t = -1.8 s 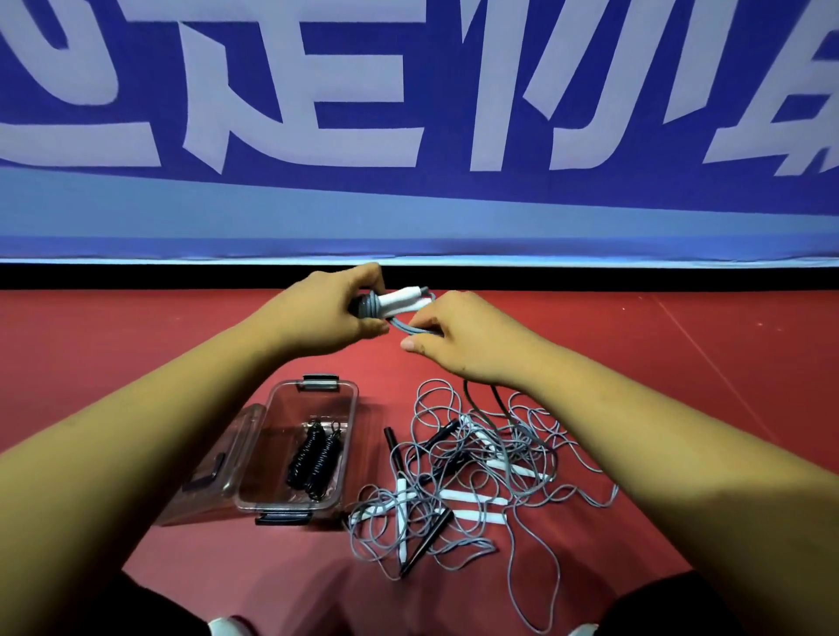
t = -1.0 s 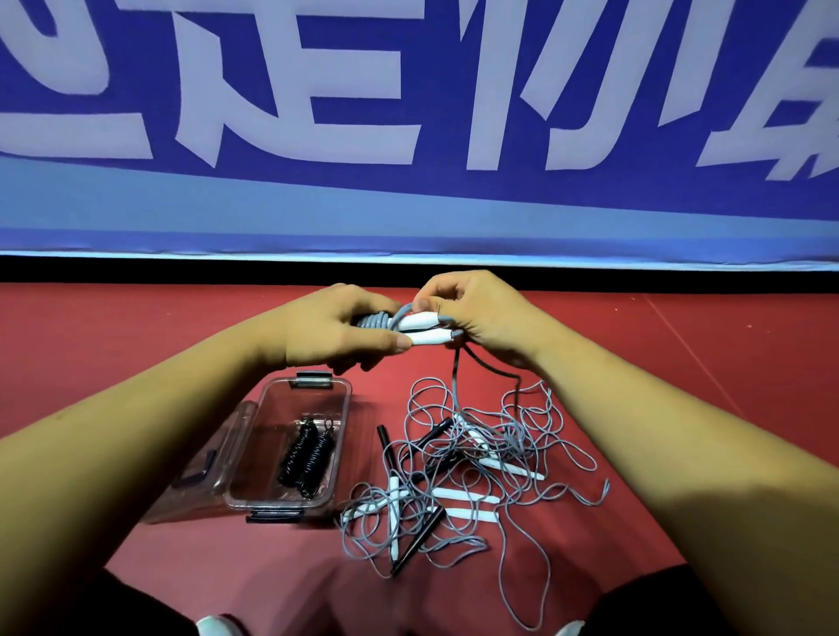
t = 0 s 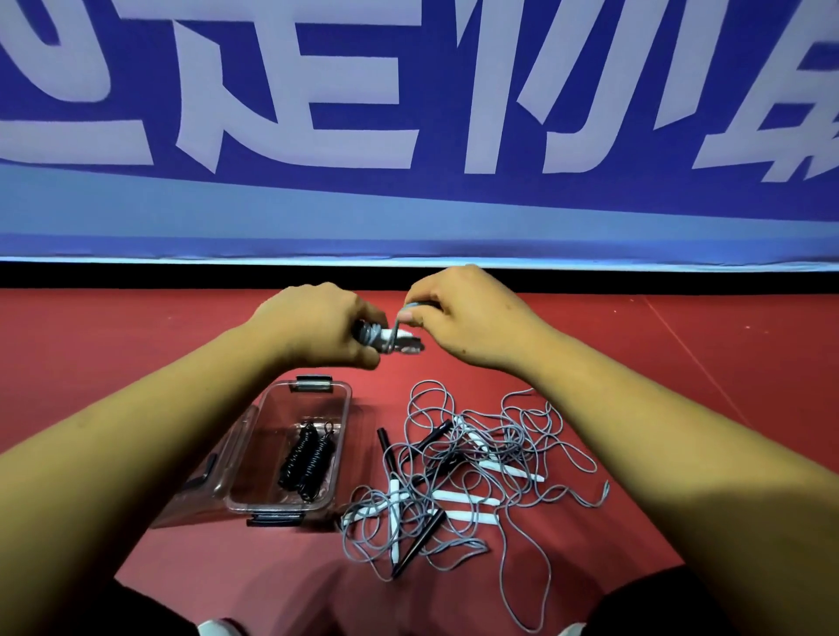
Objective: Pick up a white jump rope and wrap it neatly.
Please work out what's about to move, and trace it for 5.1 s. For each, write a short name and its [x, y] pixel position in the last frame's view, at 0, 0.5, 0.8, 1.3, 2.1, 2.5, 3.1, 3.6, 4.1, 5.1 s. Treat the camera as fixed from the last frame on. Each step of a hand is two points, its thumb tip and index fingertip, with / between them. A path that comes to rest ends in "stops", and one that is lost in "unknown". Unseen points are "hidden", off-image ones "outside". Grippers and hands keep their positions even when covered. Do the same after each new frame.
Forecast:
white-handled jump rope with gray cord: [378, 337] [403, 330] [380, 282] [384, 329] [402, 304] [383, 299] [398, 372] [408, 326] [392, 315] [375, 311]
left hand: [376, 355]/[375, 341] [428, 349]/[417, 345] [401, 294]/[413, 277] [392, 346]/[396, 329] [431, 316]/[449, 281] [409, 312]/[403, 304] [405, 402]/[389, 389] [419, 350]/[415, 319] [411, 248]/[425, 262] [393, 246]/[426, 271]
right hand: [398, 308]/[410, 322] [431, 312]/[426, 323] [421, 331]/[416, 355] [406, 326]/[427, 340] [437, 310]/[436, 335] [422, 314]/[437, 342] [406, 343]/[409, 350] [427, 293]/[440, 302] [430, 278]/[442, 287] [450, 244]/[428, 238]

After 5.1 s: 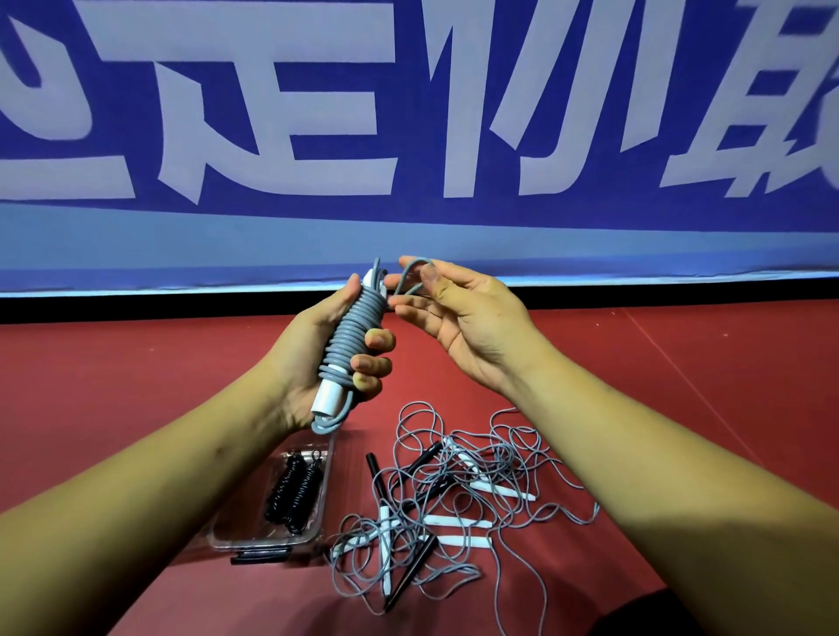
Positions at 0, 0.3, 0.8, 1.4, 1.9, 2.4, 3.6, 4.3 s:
white-handled jump rope with gray cord: [350, 341] [348, 345] [354, 354] [343, 351] [333, 354] [337, 363] [282, 383] [278, 448]
left hand: [366, 277]/[399, 300] [367, 283]/[397, 313] [379, 288]/[413, 320] [380, 290]/[403, 315] [370, 296]/[396, 315] [391, 295]/[405, 324] [295, 342]/[312, 354] [274, 439]/[279, 423]
right hand: [421, 273]/[400, 268] [409, 279]/[394, 285] [407, 301]/[403, 307] [403, 298]/[404, 305] [396, 301]/[399, 300] [401, 303]/[406, 305] [356, 310]/[352, 312] [274, 446]/[282, 429]

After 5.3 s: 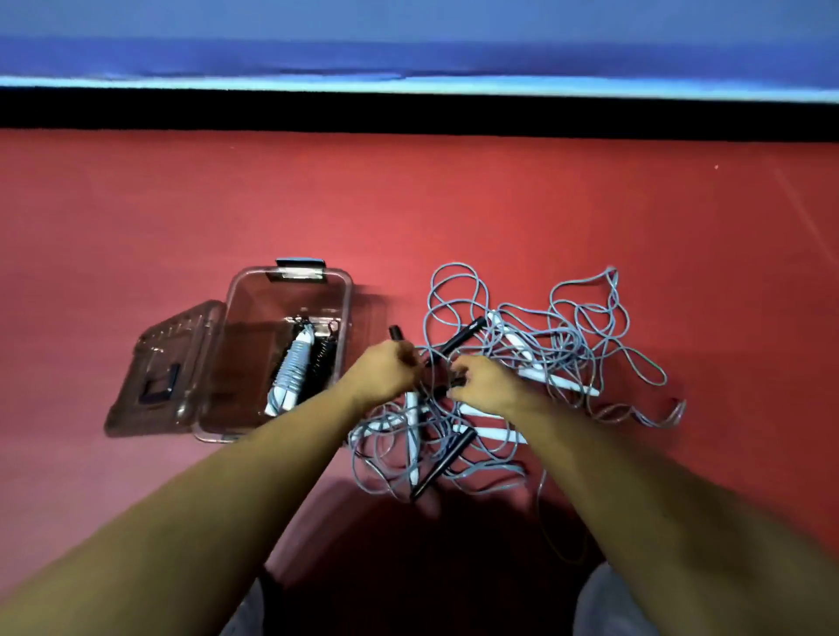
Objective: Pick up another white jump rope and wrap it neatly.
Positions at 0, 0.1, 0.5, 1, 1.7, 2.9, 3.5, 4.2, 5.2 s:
white-handled jump rope with gray cord: [408, 426] [408, 426] [413, 433] [399, 405] [446, 566] [443, 485] [444, 375] [476, 333] [473, 371]
left hand: [417, 375]/[417, 381] [424, 397]/[415, 398] [412, 420]/[405, 420] [448, 291]/[438, 327] [567, 366]/[643, 150] [520, 412]/[498, 447] outside [382, 229]/[416, 265] outside/[236, 48]
right hand: [453, 397]/[451, 386] [448, 416]/[436, 389] [471, 412]/[462, 416] [495, 324]/[489, 332] unknown

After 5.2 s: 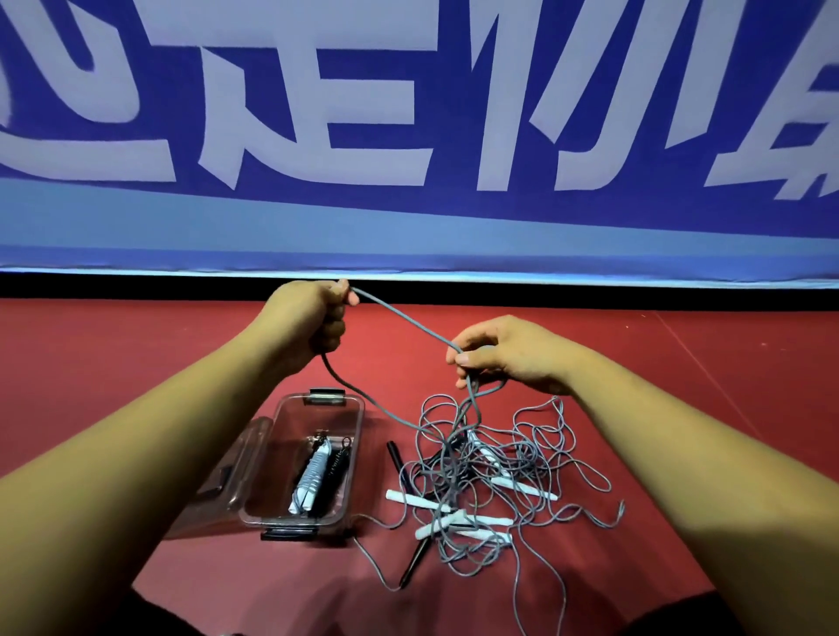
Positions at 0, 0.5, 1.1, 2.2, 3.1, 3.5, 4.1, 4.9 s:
white-handled jump rope with gray cord: [433, 413] [432, 398] [437, 390] [400, 427] [368, 318] [345, 312] [296, 303] [382, 321]
left hand: [345, 283]/[355, 301] [447, 355]/[443, 374] [386, 293]/[393, 312] [430, 335]/[421, 355] [390, 296]/[373, 300] [372, 297]/[365, 296] [304, 282]/[302, 291] [407, 312]/[393, 326]
right hand: [458, 363]/[450, 364] [442, 297]/[439, 298] [492, 311]/[481, 320] [437, 337]/[444, 356] [499, 315]/[503, 338] [445, 372]/[440, 387] [470, 375]/[471, 389] [425, 328]/[429, 346]

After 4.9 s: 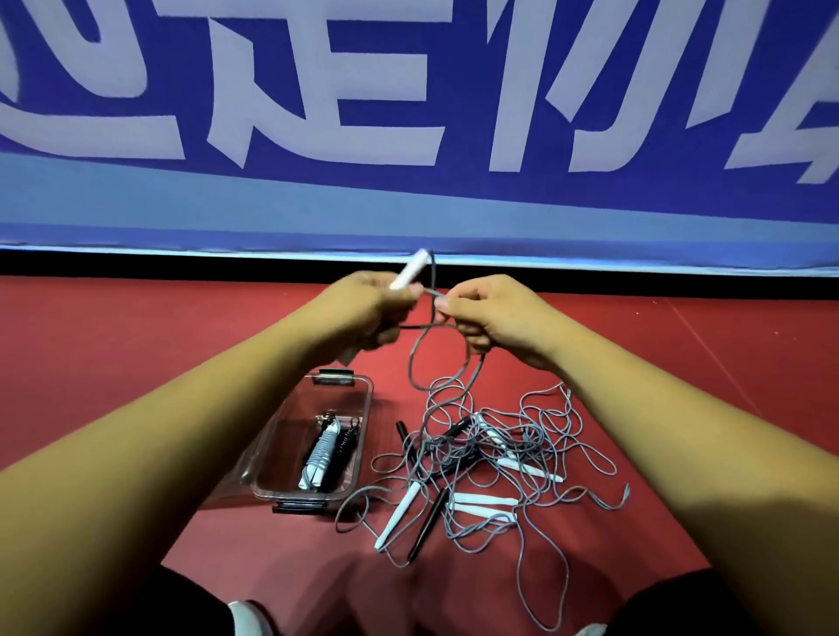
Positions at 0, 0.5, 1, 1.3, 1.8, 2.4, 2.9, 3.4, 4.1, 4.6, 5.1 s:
white-handled jump rope with gray cord: [396, 299] [326, 291] [376, 279] [313, 270] [401, 312] [320, 301] [391, 294] [308, 304] [316, 289] [399, 303] [336, 289]
left hand: [421, 290]/[407, 303] [327, 284]/[321, 293] [397, 264]/[387, 277] [319, 244]/[323, 257] [431, 314]/[421, 327] [324, 291]/[321, 303] [424, 293]/[411, 300] [331, 306]/[328, 316] [333, 260]/[328, 275] [430, 290]/[419, 312] [346, 290]/[345, 293]
right hand: [438, 306]/[442, 325] [454, 331]/[452, 349] [446, 331]/[458, 346] [477, 366]/[489, 380] [439, 328]/[427, 333] [433, 347]/[440, 371] [423, 341]/[429, 355] [454, 301]/[443, 315] [464, 351]/[466, 359] [446, 302]/[443, 319] [448, 325]/[442, 344]

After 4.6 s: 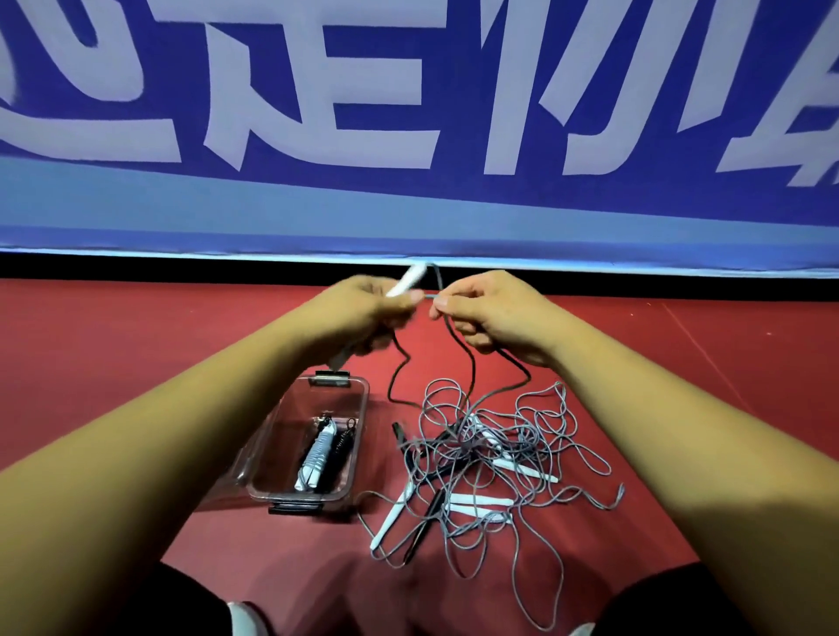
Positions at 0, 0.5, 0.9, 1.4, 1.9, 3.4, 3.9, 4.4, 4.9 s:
white-handled jump rope with gray cord: [392, 304] [330, 290] [326, 272] [355, 310] [302, 293] [387, 349] [410, 376] [396, 369] [415, 349]
left hand: [422, 292]/[411, 313] [340, 292]/[339, 295] [341, 235]/[334, 248] [387, 277]/[396, 305] [316, 271]/[314, 274] [354, 289]/[353, 295] [440, 348]/[444, 363] [434, 347]/[444, 371] [426, 358]/[434, 369]
right hand: [438, 304]/[435, 320] [440, 326]/[434, 345] [463, 364]/[482, 379] [402, 300]/[406, 322] [442, 328]/[436, 340] [463, 330]/[454, 342] [471, 318]/[463, 320] [432, 301]/[442, 326] [455, 297]/[449, 314]

